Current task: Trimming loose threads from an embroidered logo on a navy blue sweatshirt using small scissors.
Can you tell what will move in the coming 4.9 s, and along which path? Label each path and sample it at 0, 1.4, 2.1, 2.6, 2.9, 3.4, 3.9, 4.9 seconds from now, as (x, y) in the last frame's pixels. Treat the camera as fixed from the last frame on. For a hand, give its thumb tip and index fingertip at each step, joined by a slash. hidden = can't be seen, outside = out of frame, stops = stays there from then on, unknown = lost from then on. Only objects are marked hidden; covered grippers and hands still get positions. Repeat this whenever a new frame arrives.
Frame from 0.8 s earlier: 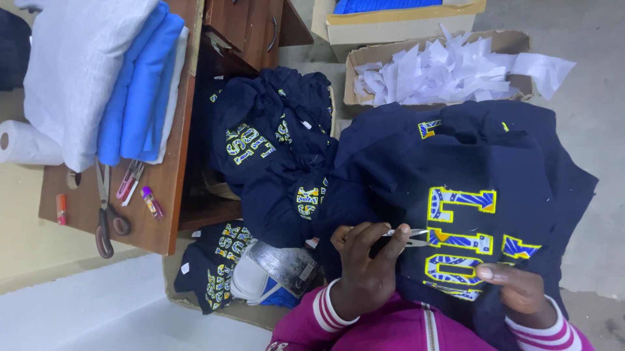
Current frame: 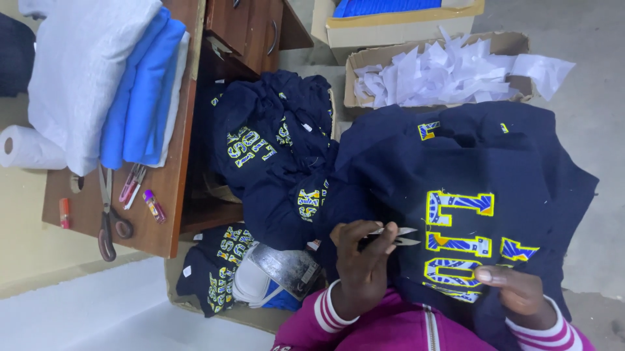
small metal thread snips: (400, 236) (413, 234) (433, 252) (434, 254) (434, 251) (432, 249) (425, 251) (433, 254)
navy sweatshirt with LION logo: (462, 212) (462, 185) (484, 190) stops
left hand: (388, 238)/(393, 228) (405, 242)/(403, 224) (429, 263)/(426, 242) (428, 264)/(426, 243) (429, 264)/(426, 244) (426, 260)/(422, 241) (421, 262)/(416, 241) (425, 265)/(424, 245)
right hand: (481, 266)/(476, 234) (502, 259)/(484, 236) (515, 253)/(514, 230) (508, 253)/(510, 234) (502, 252)/(509, 234) (497, 255)/(503, 234) stops

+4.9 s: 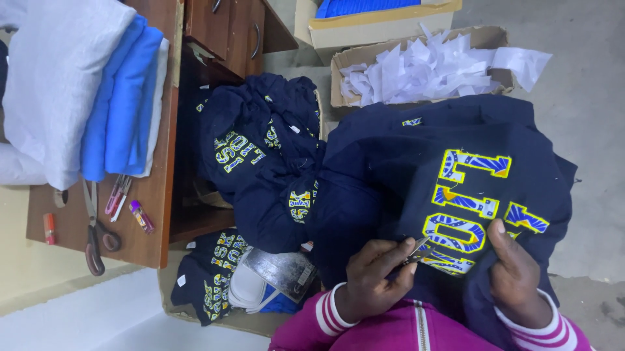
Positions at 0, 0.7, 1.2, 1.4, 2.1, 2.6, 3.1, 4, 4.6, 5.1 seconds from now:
small metal thread snips: (419, 251) (411, 247) (415, 248) (419, 250) (415, 249) (409, 247) (405, 242) stops
left hand: (412, 262)/(410, 242) (405, 259)/(400, 238) (411, 258)/(407, 240) (414, 262)/(409, 244) (410, 260)/(406, 241) (406, 259)/(401, 241) (399, 252)/(398, 237) (387, 249)/(398, 236) (381, 249)/(399, 236) (387, 244)/(398, 235)
right hand: (485, 249)/(488, 229) (487, 248)/(493, 229) (488, 247)/(491, 229) (485, 249)/(487, 231) (495, 234)/(489, 211) (485, 250)/(489, 232) (484, 250)/(487, 232) (485, 247)/(488, 229) (483, 252)/(485, 234) (482, 252)/(484, 234)

